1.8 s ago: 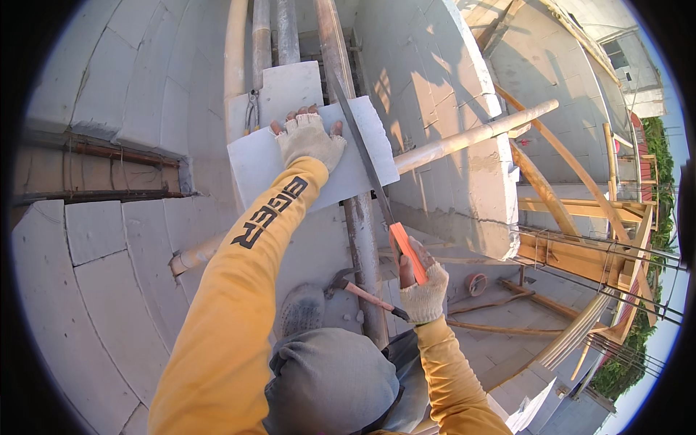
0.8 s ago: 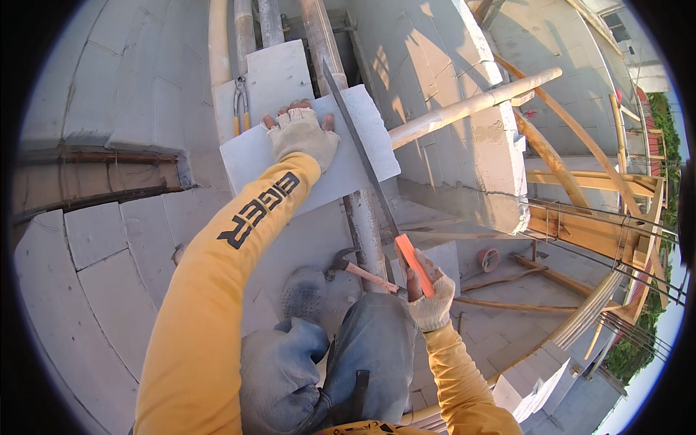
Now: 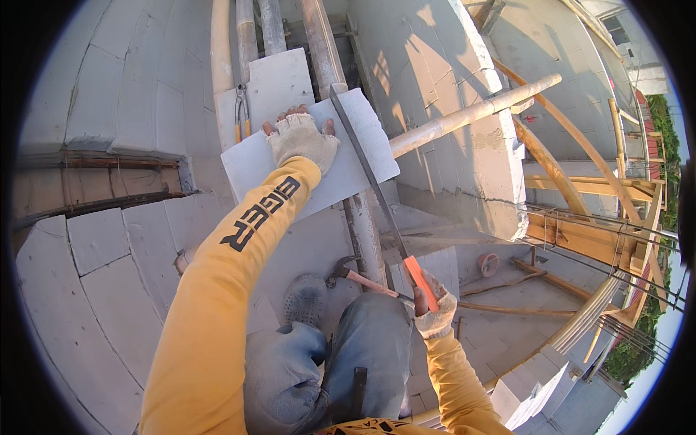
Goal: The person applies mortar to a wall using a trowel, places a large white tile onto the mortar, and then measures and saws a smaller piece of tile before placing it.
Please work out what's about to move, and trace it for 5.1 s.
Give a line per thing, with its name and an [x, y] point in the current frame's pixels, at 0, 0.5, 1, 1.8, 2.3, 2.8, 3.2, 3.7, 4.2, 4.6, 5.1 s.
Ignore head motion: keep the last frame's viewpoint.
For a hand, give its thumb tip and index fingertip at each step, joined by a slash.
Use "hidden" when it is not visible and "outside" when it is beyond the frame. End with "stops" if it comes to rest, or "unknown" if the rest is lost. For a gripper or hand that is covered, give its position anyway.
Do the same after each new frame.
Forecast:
hand saw with orange handle: [381, 198] [371, 174] [374, 184] [370, 170] [385, 204] [388, 187] [398, 188] [390, 182] [388, 212] [384, 202] [387, 233]
white aerated concrete block: [311, 157] [313, 159] [316, 170] [320, 170] [330, 172] [335, 171] [338, 169] [338, 170] [328, 168] stops
left hand: [325, 123]/[297, 106] [330, 126]/[303, 108] [341, 139]/[317, 117] [341, 138]/[317, 116] [361, 146]/[335, 121] [361, 145]/[335, 122] [360, 143]/[333, 121] [357, 145]/[331, 122] [347, 145]/[322, 125] [347, 138]/[321, 120] [352, 142]/[326, 119]
right hand: [412, 281]/[421, 265] [397, 234]/[408, 211] [402, 267]/[413, 244] [395, 246]/[405, 227] [390, 282]/[406, 261] [386, 262]/[403, 242] [392, 267]/[409, 246] [376, 248]/[401, 230] [370, 288]/[387, 273] [378, 264]/[389, 262] [389, 300]/[403, 281]

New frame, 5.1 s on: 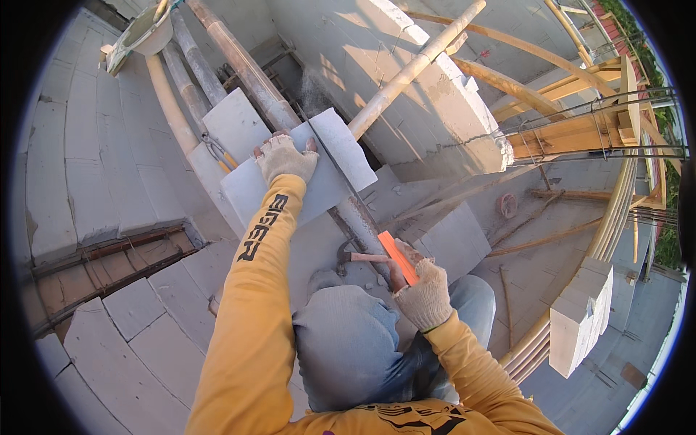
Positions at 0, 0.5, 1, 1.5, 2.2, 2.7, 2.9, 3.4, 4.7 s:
hand saw with orange handle: [362, 204] [382, 219] [388, 219] [367, 191] [363, 197] [354, 179] [380, 211] [378, 200] [483, 382]
white aerated concrete block: [298, 174] [299, 168] [297, 164] [296, 163] [298, 169] [296, 162] [298, 165] [300, 165] [295, 153]
left hand: [310, 142]/[281, 132] [307, 137]/[278, 128] [309, 135]/[279, 126] [309, 129]/[279, 120] [308, 135]/[280, 125] [309, 132]/[280, 124] [312, 133]/[282, 124] [314, 135]/[284, 125] [302, 116]/[270, 120]
right hand: [388, 264]/[396, 242] [415, 285]/[420, 267] [427, 283]/[433, 265] [405, 245]/[411, 225] [400, 254]/[406, 235] [395, 239]/[400, 220] [424, 281]/[429, 263] [404, 247]/[411, 226] [439, 415]/[457, 408]

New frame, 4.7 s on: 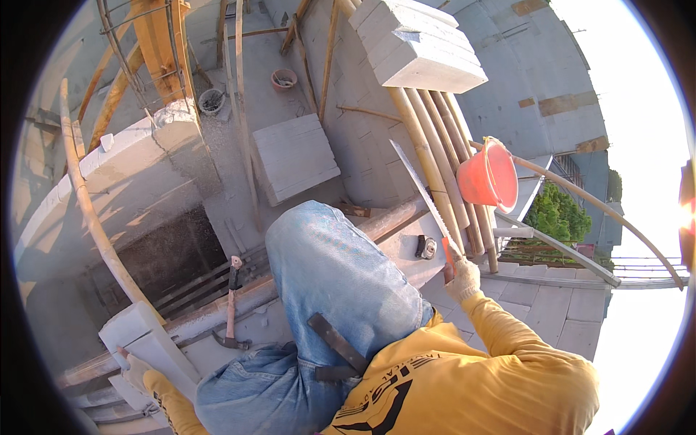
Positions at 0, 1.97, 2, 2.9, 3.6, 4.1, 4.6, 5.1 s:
hand saw with orange handle: [428, 200] hidden hidden hidden hidden hidden hidden [377, 201]
claw hammer with wooden handle: [232, 310] [101, 327] [101, 322] [157, 217] [157, 287] [155, 305] [342, 163] [433, 209]
white aerated concrete block: [149, 350] [154, 360] [154, 360] [156, 363] [157, 371] [157, 361] [173, 371] [176, 375]
left hand: [119, 346]/[127, 366] [120, 346]/[125, 363] [121, 348]/[126, 364] [119, 348]/[124, 366] [180, 393]/[192, 394] [141, 379]/[144, 390] [174, 388]/[163, 394] [198, 384]/[174, 402]
right hand: [447, 266]/[448, 240] [125, 316]/[118, 313] [126, 320]/[120, 318] [184, 241]/[202, 232] [181, 293]/[190, 290] [178, 306]/[187, 298] [375, 173]/[376, 174] [450, 231]/[451, 229]

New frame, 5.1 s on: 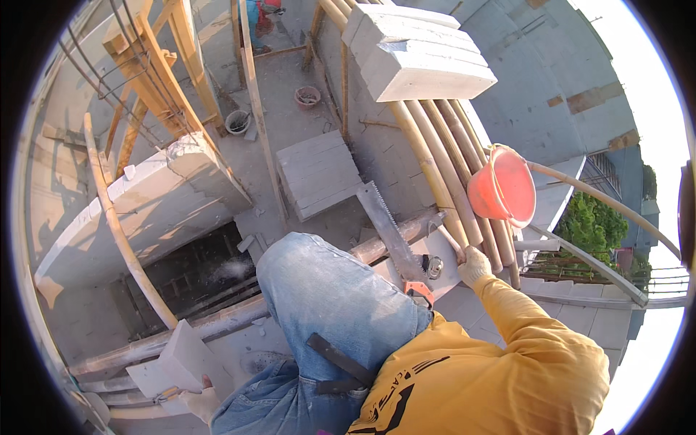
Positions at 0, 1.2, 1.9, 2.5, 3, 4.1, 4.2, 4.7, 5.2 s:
hand saw with orange handle: [394, 239] [394, 239] [415, 240] [367, 220] [375, 204] [182, 384] stops
claw hammer with wooden handle: [449, 239] hidden [444, 265] [444, 265] hidden hidden hidden hidden hidden
white aerated concrete block: [187, 364] [199, 393] [180, 383] [185, 380] [182, 378] stops
left hand: [205, 376]/[180, 386] [177, 396]/[193, 414] [143, 362]/[155, 382] [159, 388]/[175, 405] [165, 389]/[184, 393] [150, 392]/[158, 394] stops
right hand: [466, 262]/[468, 260] [434, 289]/[433, 282] [431, 321]/[432, 311] [428, 301]/[429, 297] [426, 248]/[430, 241] [215, 396]/[204, 374] [215, 396]/[204, 375] [215, 396]/[207, 379] [213, 394]/[200, 382]

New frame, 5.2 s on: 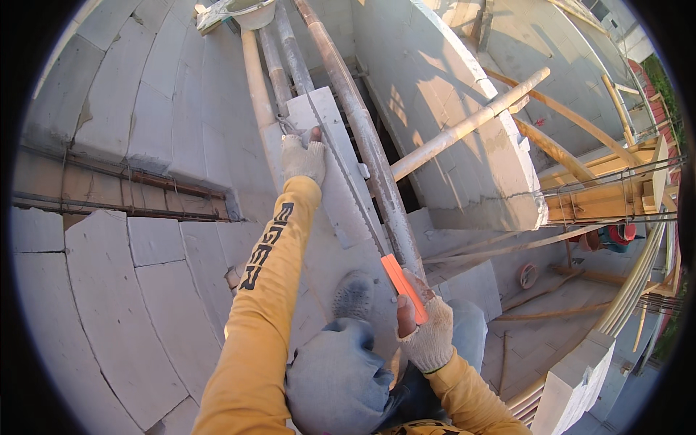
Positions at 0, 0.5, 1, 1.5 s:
hand saw with orange handle: [364, 215] [360, 194] [356, 184] [363, 189]
left hand: [316, 132]/[302, 140] [320, 129]/[306, 137] [318, 130]/[307, 137] [280, 127]/[294, 134]
right hand: [400, 292]/[405, 268] [400, 275]/[403, 253] [390, 258]/[393, 241] [396, 259]/[398, 239]

